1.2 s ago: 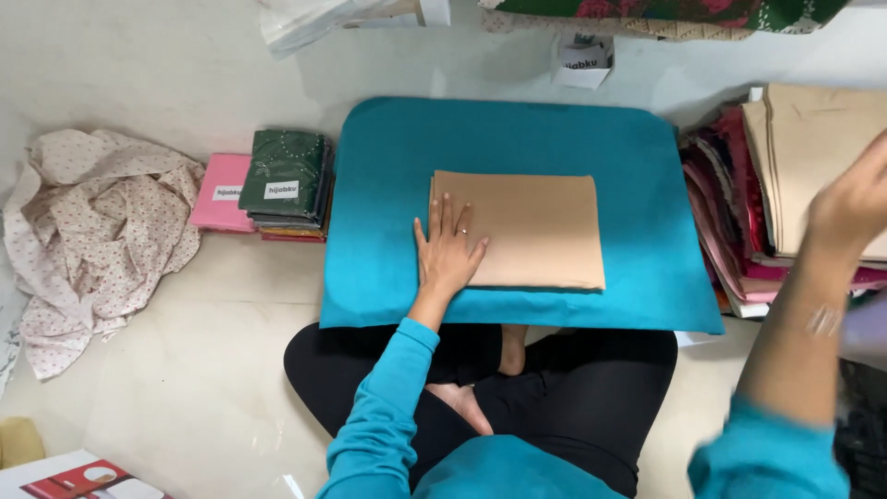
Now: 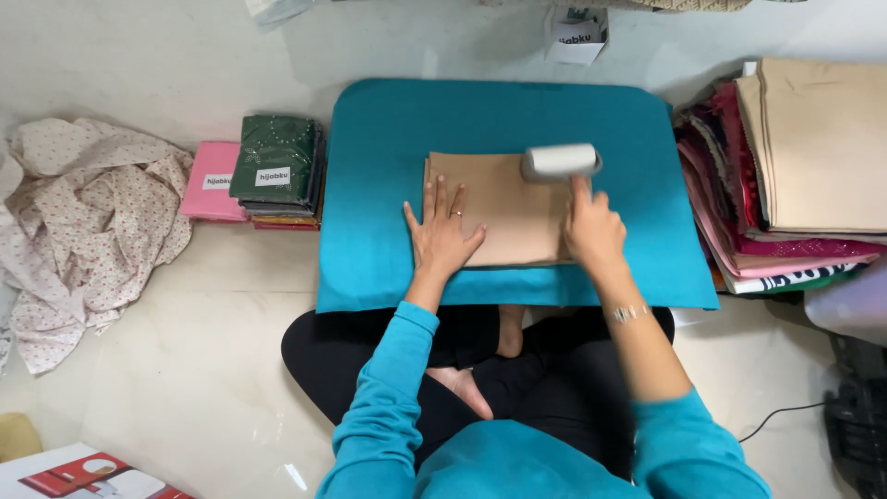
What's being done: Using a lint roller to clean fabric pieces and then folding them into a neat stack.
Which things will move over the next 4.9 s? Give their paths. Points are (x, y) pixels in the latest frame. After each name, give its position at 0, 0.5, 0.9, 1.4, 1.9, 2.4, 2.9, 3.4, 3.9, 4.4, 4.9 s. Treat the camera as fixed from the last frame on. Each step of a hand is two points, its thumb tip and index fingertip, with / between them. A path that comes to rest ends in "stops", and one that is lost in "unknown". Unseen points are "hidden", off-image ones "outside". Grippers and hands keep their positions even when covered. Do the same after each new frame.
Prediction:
folded tan fabric: (504, 209) (504, 209) (504, 209) (504, 209) (504, 209) (504, 209) (508, 211) (502, 99) (466, 185) (464, 203) (460, 200)
white lint roller: (564, 166) (587, 234) (471, 173) (555, 232) (474, 182) (564, 190) (600, 253) (632, 245) (651, 223) (598, 198) (560, 200)
left hand: (484, 230)/(463, 188) (472, 222)/(454, 187) (437, 221)/(421, 179) (439, 222)/(416, 199) (438, 216)/(420, 212) (444, 218)/(419, 218) (459, 217)/(428, 217) (517, 75)/(509, 69) (498, 256)/(502, 231) (479, 289)/(485, 264) (477, 272)/(482, 266)
right hand: (573, 208)/(576, 181) (634, 274)/(619, 241) (521, 192)/(502, 172) (607, 257)/(582, 230) (514, 223)/(498, 198) (586, 237)/(579, 208) (623, 306)/(618, 271) (658, 298)/(667, 264) (673, 280)/(684, 244) (634, 255)/(639, 217) (598, 249)/(593, 216)

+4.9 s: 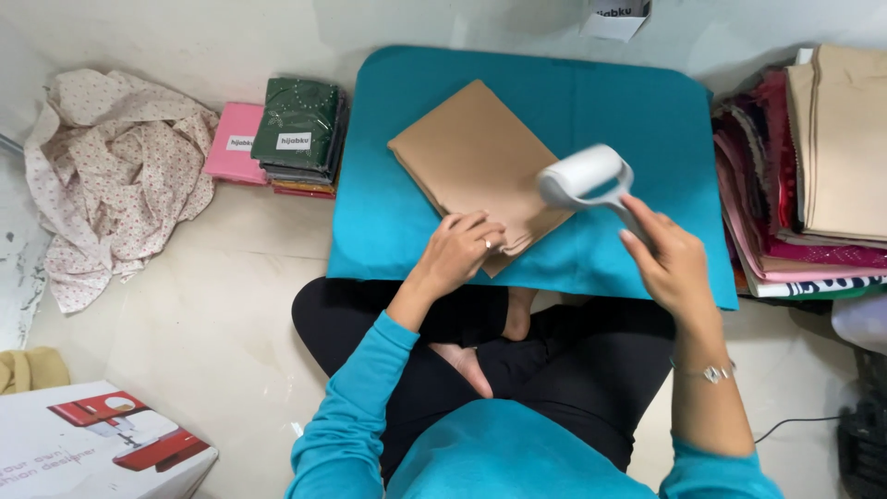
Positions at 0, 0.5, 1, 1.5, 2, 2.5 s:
white lint roller: (588, 180) (536, 185) (452, 115) (524, 208) (412, 142) (517, 185)
left hand: (495, 248)/(500, 243) (503, 269)/(510, 251) (505, 272)/(515, 252) (507, 274)/(514, 256) (501, 273)/(507, 257) (497, 273)/(508, 252)
right hand: (622, 234)/(621, 199) (574, 221)/(559, 193) (484, 152)/(475, 128) (564, 239)/(545, 209) (453, 178)/(433, 154) (551, 226)/(542, 193)

